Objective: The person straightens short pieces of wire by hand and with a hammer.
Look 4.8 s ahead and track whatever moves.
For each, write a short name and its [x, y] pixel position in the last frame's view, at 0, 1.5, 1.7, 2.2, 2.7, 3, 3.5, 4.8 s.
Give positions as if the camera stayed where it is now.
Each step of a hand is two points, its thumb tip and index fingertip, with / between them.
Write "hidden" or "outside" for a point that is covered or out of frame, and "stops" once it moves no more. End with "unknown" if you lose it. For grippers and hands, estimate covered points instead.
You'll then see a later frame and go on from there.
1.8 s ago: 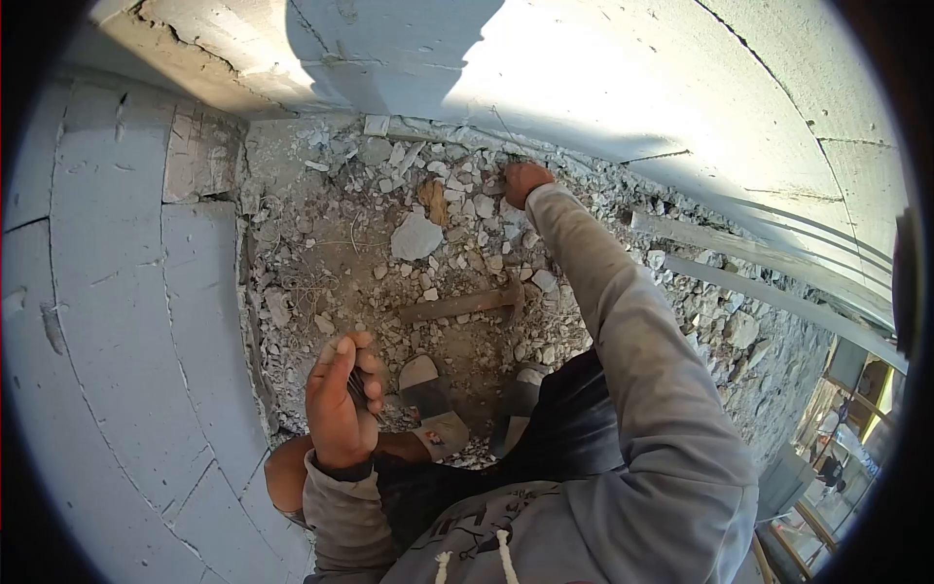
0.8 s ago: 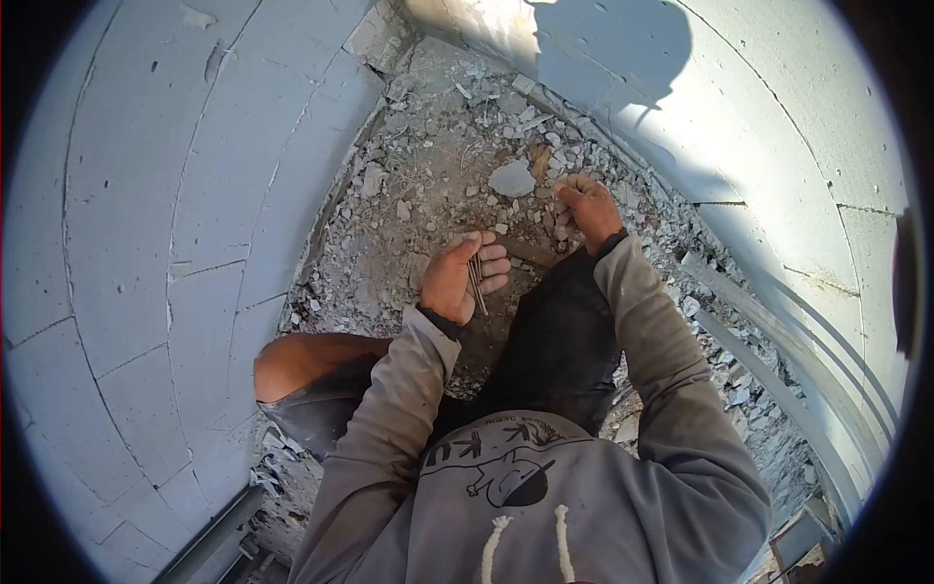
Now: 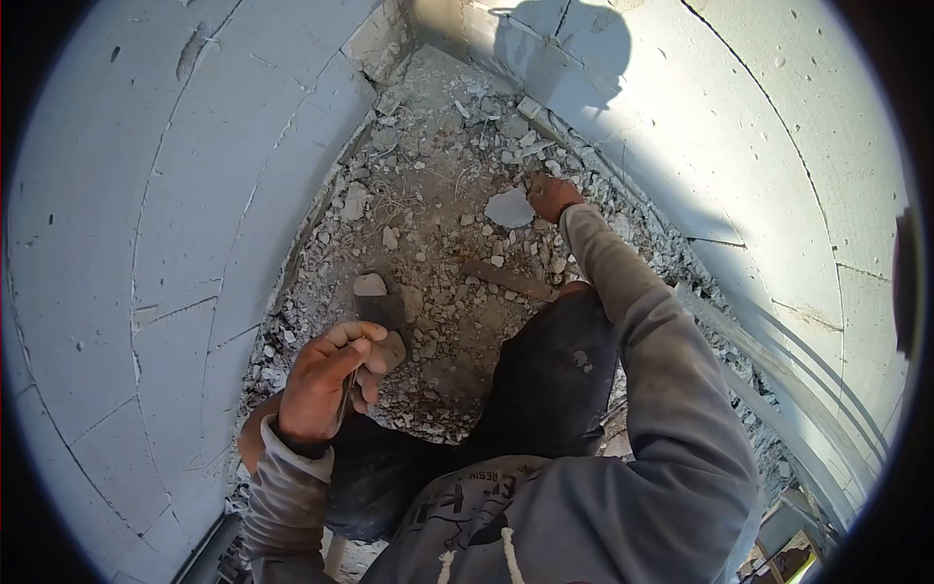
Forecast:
left hand: [359, 340]/[380, 336] [250, 288]/[266, 300] [259, 291]/[272, 304] [257, 290]/[268, 307] [255, 287]/[268, 302] [265, 289]/[278, 304] [265, 276]/[282, 293] [272, 259]/[291, 279]
right hand: [532, 198]/[532, 188] [463, 185]/[467, 178] [481, 144]/[486, 143] [476, 130]/[491, 133] [513, 135]/[520, 142] [498, 141]/[500, 144] [483, 147]/[488, 145] [473, 173]/[475, 157]

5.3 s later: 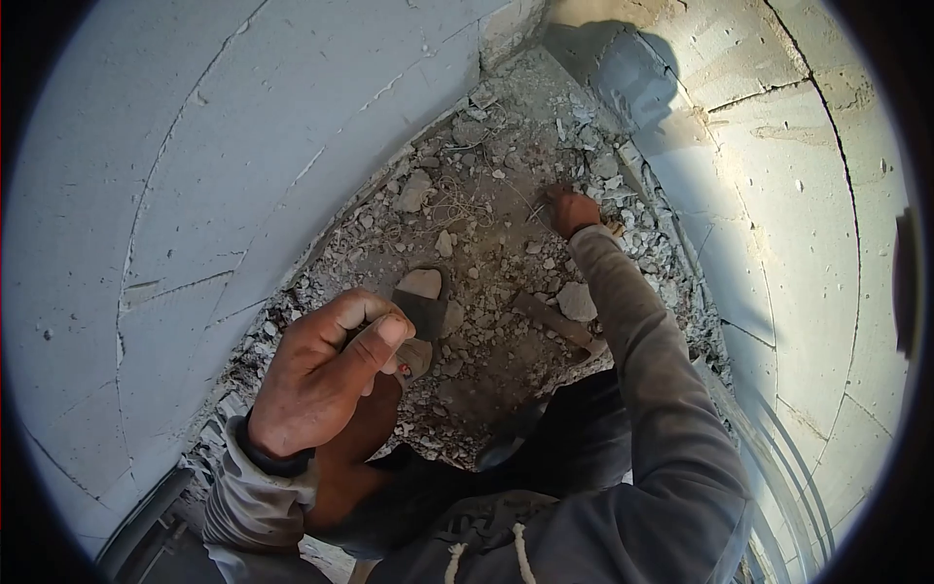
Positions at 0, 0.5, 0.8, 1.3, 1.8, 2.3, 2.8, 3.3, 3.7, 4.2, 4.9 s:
claw hammer with rusty metal handle: [559, 323] [559, 323] [559, 323] [559, 323] [559, 323] [559, 323] [559, 323] [562, 326] [553, 367] outside [718, 533]
bunch of short straight wire pieces: hidden hidden hidden hidden [230, 359] [410, 369] [628, 318] [643, 285] hidden hidden hidden
bunch of short bent wire pieces: hidden [564, 207] [487, 164] [498, 158] [511, 150] [580, 297] hidden hidden hidden [651, 524] outside
left hand: [394, 322]/[404, 338] [364, 331]/[383, 345] [349, 332]/[367, 349] [275, 313]/[303, 332] [203, 297]/[244, 299] [432, 241]/[461, 261] [682, 251]/[664, 261] [677, 252]/[662, 264] [628, 278]/[597, 281] outside outside/[679, 580]
right hand: [559, 207]/[552, 192] [556, 205]/[555, 211] [486, 165]/[490, 162] [454, 157]/[455, 153] [505, 129]/[502, 136] [598, 265]/[591, 283] [595, 343]/[579, 348] [597, 329]/[578, 347] [608, 361]/[580, 370] [703, 561]/[656, 558] outside

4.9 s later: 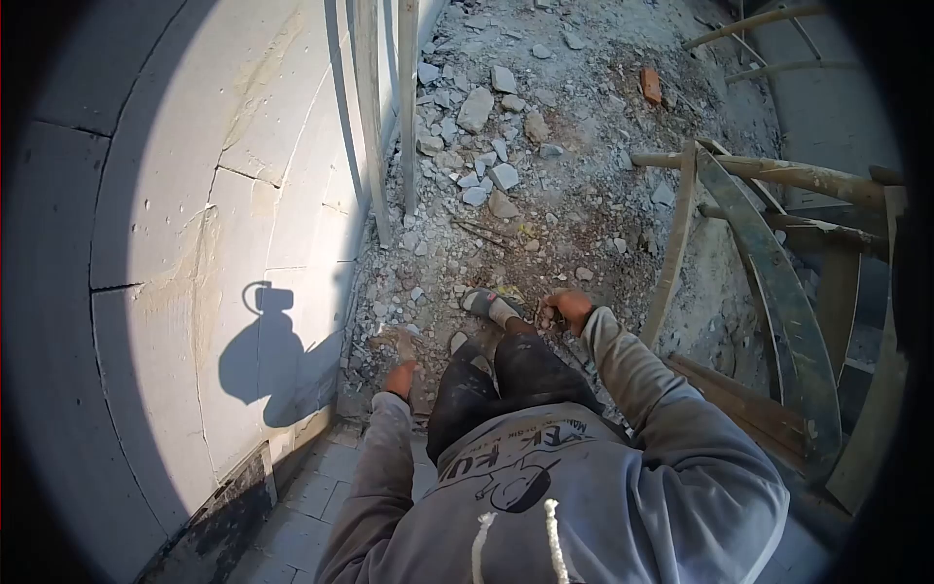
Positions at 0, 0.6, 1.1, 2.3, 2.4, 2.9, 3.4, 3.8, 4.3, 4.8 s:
claw hammer with rusty metal handle: [400, 358] [384, 365] hidden [755, 232] [747, 212] hidden hidden hidden hidden hidden
bunch of short straight wire pieces: hidden hidden hidden hidden hidden hidden hidden [742, 184] [773, 175] [801, 167]
bunch of short bent wire pieces: [546, 311] [767, 400] hidden hidden hidden hidden hidden hidden hidden hidden
left hand: [413, 364]/[421, 365] [404, 367]/[403, 360] [387, 365]/[387, 365] [780, 255]/[768, 263] [773, 229]/[761, 237] [683, 175]/[680, 182] [702, 185]/[697, 196] [759, 196]/[753, 204] [806, 231]/[788, 251] [813, 176]/[804, 197]
right hand: [547, 295]/[541, 307] [602, 370]/[597, 370] unknown

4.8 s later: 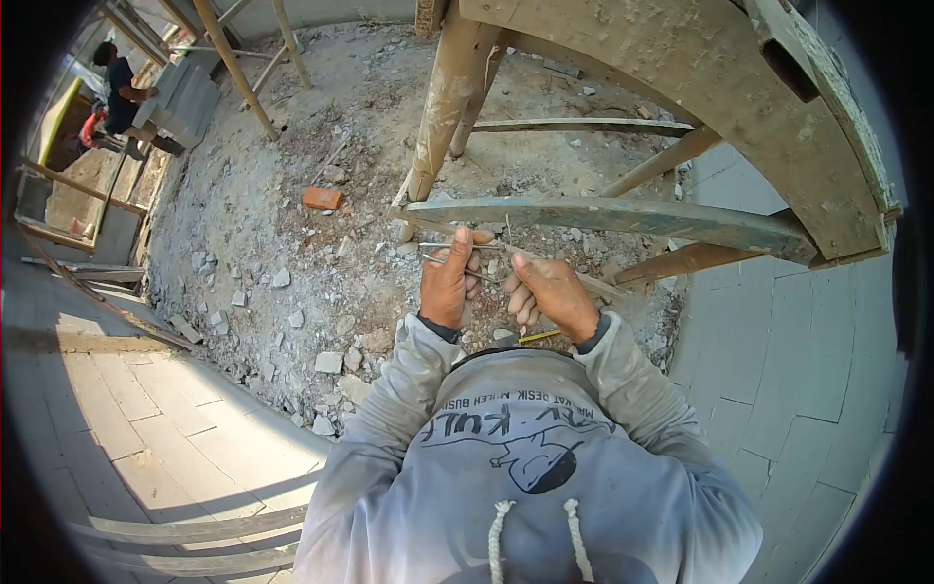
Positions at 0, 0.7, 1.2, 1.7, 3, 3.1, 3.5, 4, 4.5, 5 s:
bunch of short straight wire pieces: [450, 254] [436, 249] [431, 256] [443, 262] [381, 264] [383, 264] [363, 262] [381, 256] [368, 258] [397, 263]
left hand: [461, 232]/[490, 240] [427, 227]/[456, 223] [419, 239]/[450, 229] [437, 247]/[468, 253] [373, 251]/[401, 256] [378, 250]/[404, 256] [353, 250]/[384, 253] [383, 239]/[404, 256] [349, 240]/[374, 246] [374, 241]/[402, 250]
right hand: [517, 261]/[511, 292] [485, 268]/[483, 274] [482, 270]/[485, 271] [495, 238]/[504, 240] [465, 263]/[458, 249] [448, 263]/[444, 257] [434, 302]/[441, 303] [443, 258]/[450, 250] [430, 313]/[432, 301] [443, 269]/[438, 251]

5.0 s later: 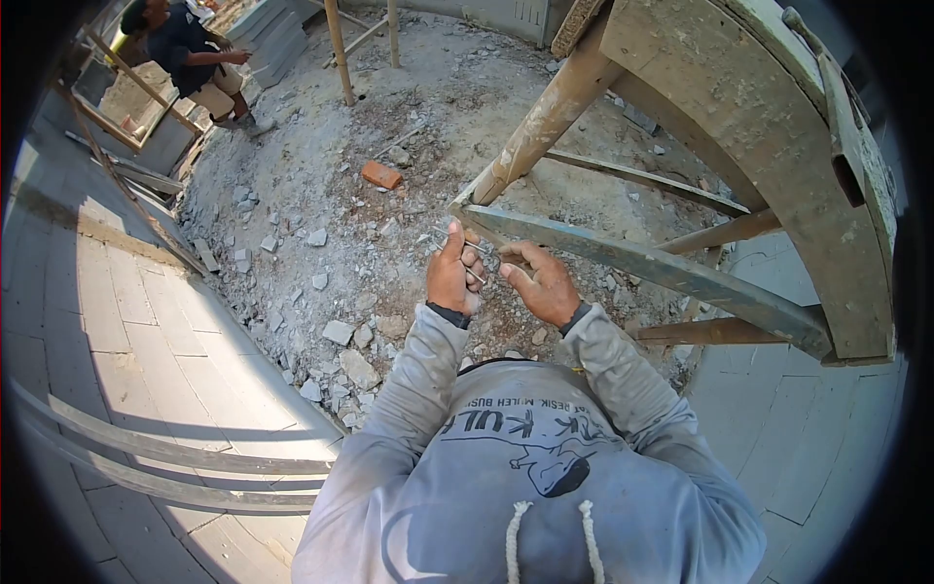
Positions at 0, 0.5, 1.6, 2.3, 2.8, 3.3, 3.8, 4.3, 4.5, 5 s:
bunch of short straight wire pieces: [466, 251] [483, 266] [502, 306] [501, 339] [496, 333] [494, 324] [487, 325] [486, 341] [482, 341] [446, 338]
left hand: [451, 223]/[473, 241] [468, 235]/[481, 251] [503, 287]/[506, 310] [512, 333]/[513, 353] [511, 338]/[513, 355] [504, 326]/[519, 320] [491, 322]/[504, 308] [485, 320]/[499, 325] [480, 322]/[498, 328] [445, 326]/[458, 318]
right hand: [507, 270]/[507, 252] [503, 271]/[505, 268] [515, 306]/[516, 297] [579, 272]/[580, 264] [724, 305]/[722, 305] unknown

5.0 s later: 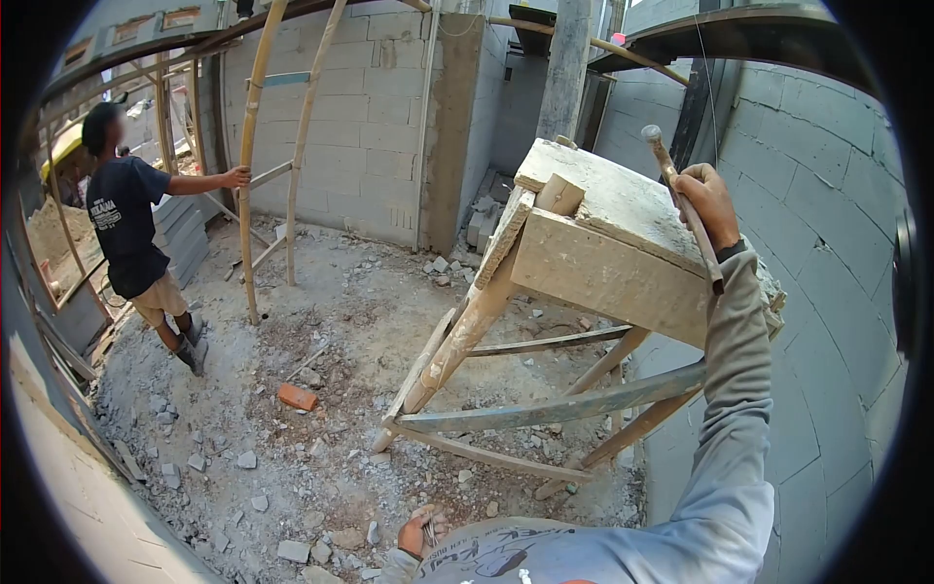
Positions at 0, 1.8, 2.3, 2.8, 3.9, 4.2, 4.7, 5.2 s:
claw hammer with rusty metal handle: [686, 204] [334, 371] hidden hidden [325, 418] [332, 422] hidden hidden
left hand: [426, 516]/[434, 507] [242, 488]/[247, 490] [218, 446]/[223, 452] [210, 417]/[210, 426] [195, 397]/[196, 406] [207, 397]/[208, 401] [230, 352]/[233, 354] [291, 301]/[294, 305]
right hand: [676, 178]/[681, 179] [341, 388]/[339, 385] [338, 423]/[337, 418] [341, 423]/[344, 424] [308, 413]/[326, 417] [322, 418]/[334, 424] [336, 429]/[347, 441] [382, 362]/[396, 371]

